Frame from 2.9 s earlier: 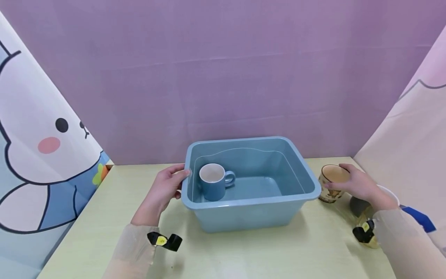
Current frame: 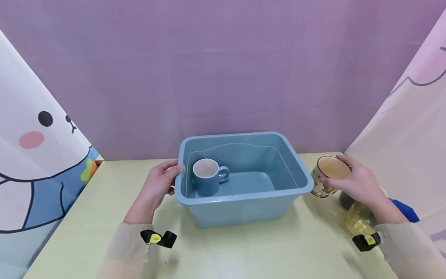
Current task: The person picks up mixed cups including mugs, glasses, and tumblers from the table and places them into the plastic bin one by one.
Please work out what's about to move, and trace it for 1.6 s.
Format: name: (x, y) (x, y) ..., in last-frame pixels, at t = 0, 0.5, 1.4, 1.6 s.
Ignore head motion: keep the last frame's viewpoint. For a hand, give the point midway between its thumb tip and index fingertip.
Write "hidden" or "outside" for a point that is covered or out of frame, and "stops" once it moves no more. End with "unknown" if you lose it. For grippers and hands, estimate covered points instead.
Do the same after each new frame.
cream mug with bear pattern: hidden (333, 176) (332, 168) (334, 166)

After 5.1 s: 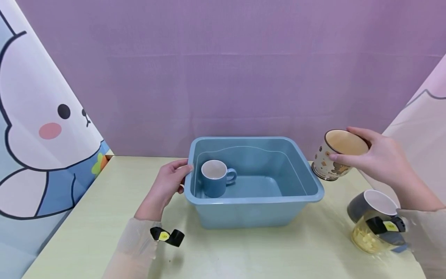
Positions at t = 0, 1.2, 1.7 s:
cream mug with bear pattern: (339, 155) (329, 152) (324, 151)
right hand: (340, 141) (329, 138) (324, 137)

